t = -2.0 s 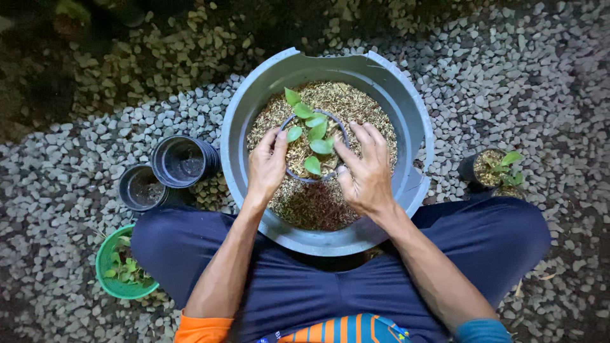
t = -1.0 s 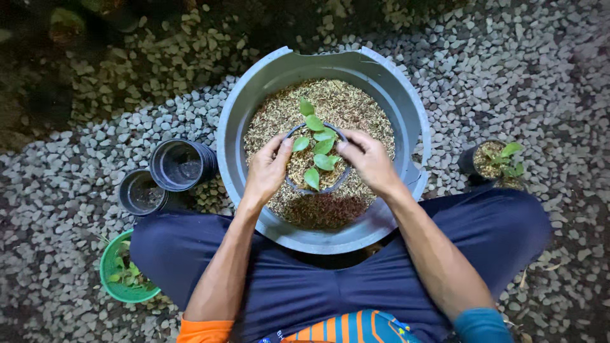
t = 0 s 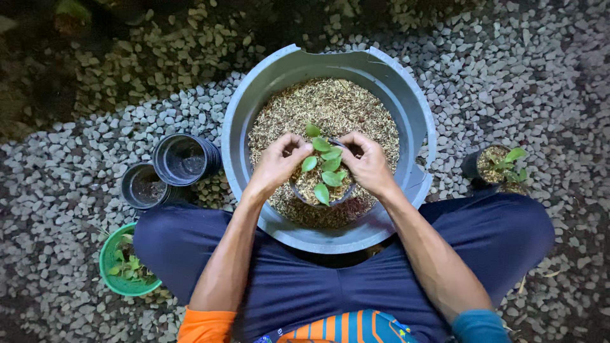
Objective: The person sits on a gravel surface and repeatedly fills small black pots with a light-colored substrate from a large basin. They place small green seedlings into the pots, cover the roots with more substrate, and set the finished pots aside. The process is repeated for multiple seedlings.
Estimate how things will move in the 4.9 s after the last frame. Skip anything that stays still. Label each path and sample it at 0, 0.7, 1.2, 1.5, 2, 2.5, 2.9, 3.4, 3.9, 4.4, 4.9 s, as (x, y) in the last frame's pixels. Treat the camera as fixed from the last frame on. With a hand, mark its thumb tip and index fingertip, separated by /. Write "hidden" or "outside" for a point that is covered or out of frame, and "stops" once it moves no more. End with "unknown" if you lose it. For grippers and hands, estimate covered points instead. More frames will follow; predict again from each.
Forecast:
small black pot with leafy seedling: (322, 173) (328, 181) (328, 184) (319, 156) (311, 131) (314, 130) (318, 136) (316, 131) (311, 126) (310, 129) (325, 133)
left hand: (309, 148)/(306, 151) (317, 155)/(319, 154) (319, 160)/(320, 155) (297, 145)/(301, 144) (286, 131)/(286, 130) (288, 132)/(288, 131) (293, 132)/(292, 139) (290, 133)/(291, 136) (286, 133)/(286, 126) (284, 135)/(286, 131) (305, 156)/(296, 137)
right hand: (337, 149)/(336, 145) (333, 157)/(331, 153) (332, 157)/(330, 152) (359, 129)/(350, 117) (334, 205)/(333, 192) (358, 146)/(348, 135) (349, 152)/(336, 142) (343, 166)/(337, 139) (325, 175)/(321, 149) (349, 153)/(348, 131) (358, 143)/(351, 130)

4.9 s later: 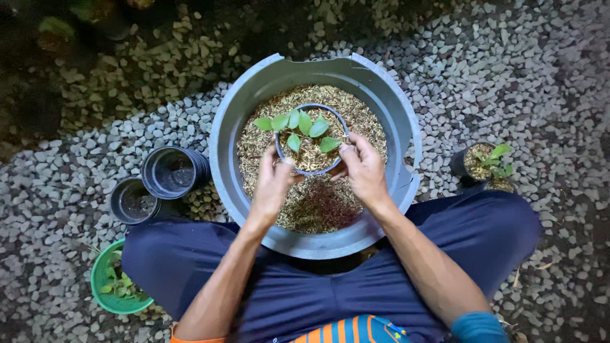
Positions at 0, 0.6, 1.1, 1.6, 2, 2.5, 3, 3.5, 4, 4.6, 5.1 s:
small black pot with leafy seedling: (312, 139) (305, 142) (308, 140) (293, 139) (286, 134) (299, 144) (306, 146) stops
left hand: (292, 162)/(284, 144) (293, 157)/(274, 137) (298, 160)/(274, 141) (267, 149)/(268, 143) (251, 135)/(251, 128) (268, 141)/(268, 135) (275, 146)/(273, 138) (277, 147)/(275, 137) (277, 144)/(276, 136) (276, 144)/(274, 135) (280, 143)/(279, 134)
right hand: (344, 147)/(337, 135) (322, 163)/(330, 149) (323, 161)/(331, 151) (316, 167)/(323, 157) (315, 220)/(314, 212) (344, 140)/(348, 127) (343, 154)/(338, 127) (335, 149)/(331, 143) (342, 144)/(344, 119) (334, 152)/(326, 131) (354, 132)/(340, 118)

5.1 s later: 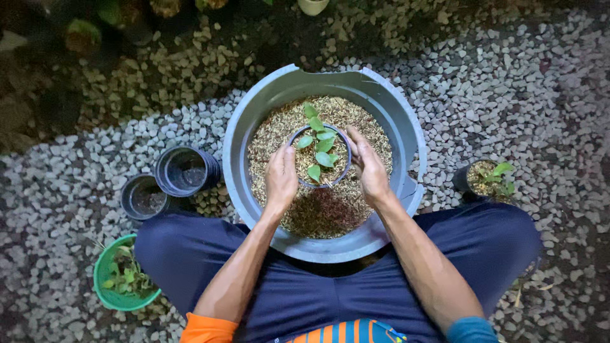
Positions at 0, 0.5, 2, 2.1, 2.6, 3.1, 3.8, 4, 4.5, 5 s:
small black pot with leafy seedling: (318, 156) (325, 166) (321, 150) (329, 143) (328, 148) (339, 159) outside (493, 276) (443, 248) (452, 249)
left hand: (290, 150)/(290, 141) (310, 160)/(300, 145) (311, 166)/(294, 149) (296, 156)/(292, 145) (288, 150)/(305, 138) (321, 173)/(334, 177) (277, 205)/(276, 201) (282, 212)/(283, 207) stops
right hand: (362, 142)/(349, 128) (350, 154)/(347, 155) (352, 150)/(344, 143) (360, 145)/(347, 142) (362, 146)/(345, 141) (374, 146)/(357, 141) outside (497, 300)/(495, 291) (429, 249)/(433, 248) (437, 248)/(444, 248)

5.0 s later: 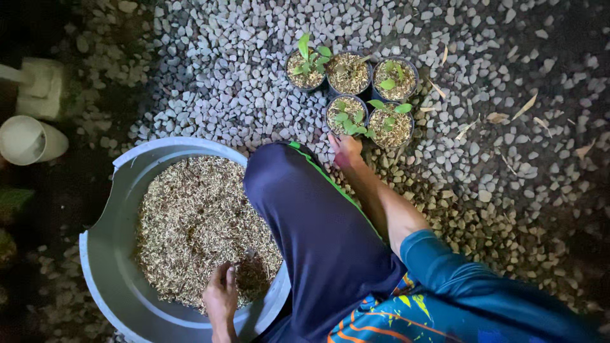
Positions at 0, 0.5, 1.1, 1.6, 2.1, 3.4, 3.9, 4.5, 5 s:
small black pot with leafy seedling: (346, 116) (346, 118) (346, 118) (331, 145) hidden hidden hidden hidden hidden
left hand: (230, 269)/(228, 264) (232, 268)/(230, 263) (231, 267)/(229, 259) (148, 293)/(135, 280) (112, 290)/(97, 275) outside outside outside outside
right hand: (339, 130)/(344, 122) (342, 128)/(345, 122) (328, 141)/(334, 143) (336, 64)/(343, 64) (198, 231)/(184, 201) (210, 269)/(185, 247) (215, 264)/(188, 249) (212, 267)/(186, 253) (213, 271)/(185, 257)

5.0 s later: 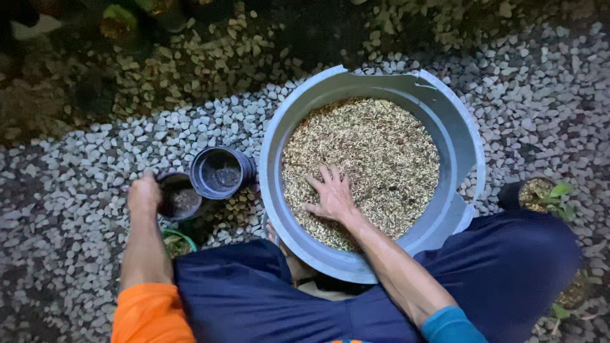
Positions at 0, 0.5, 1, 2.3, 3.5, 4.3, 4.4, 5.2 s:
small black plastic pot: (177, 196) (162, 133) (304, 146) (322, 176) (326, 174) (321, 173) stops
left hand: (153, 177)/(153, 172) (132, 153)/(126, 147) (270, 140)/(267, 139) (302, 176)/(306, 164) (306, 172)/(306, 165) (227, 131)/(220, 116) (184, 181)/(179, 172) (170, 260)/(167, 257)
right hand: (306, 208)/(307, 176) (352, 206)/(337, 195) (295, 202)/(295, 192) (332, 176)/(340, 152) (345, 176)/(333, 170) (354, 181)/(361, 167) (347, 194)/(355, 170) (360, 198)/(366, 181)

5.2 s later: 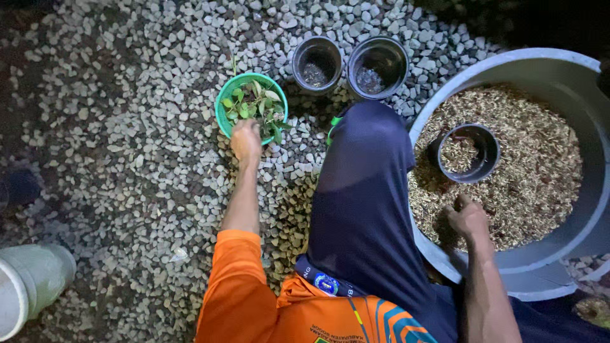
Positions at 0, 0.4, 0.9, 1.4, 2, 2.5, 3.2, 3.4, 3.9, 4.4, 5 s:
small green seedling: (250, 112) (238, 101) (385, 65) (528, 195) (463, 170) (472, 171) (466, 174) (469, 171) (474, 169) (473, 162) (482, 178)
left hand: (257, 122)/(256, 118) (220, 99)/(221, 97) (352, 50)/(358, 50) (525, 200)/(531, 196) (461, 177)/(477, 172) (471, 169)/(470, 163) (463, 175)/(463, 171) (463, 176)/(463, 169) (467, 175)/(468, 169) (460, 170)/(469, 147) (475, 185)/(490, 167)
right hand: (445, 206)/(460, 197) (441, 201)/(457, 192) (544, 183)/(544, 185) (526, 204)/(501, 203) (470, 186)/(466, 184) (474, 187)/(470, 180) (482, 187)/(484, 177) (477, 192)/(487, 176) (473, 193)/(481, 174) (476, 193)/(479, 176) (474, 187)/(486, 175)

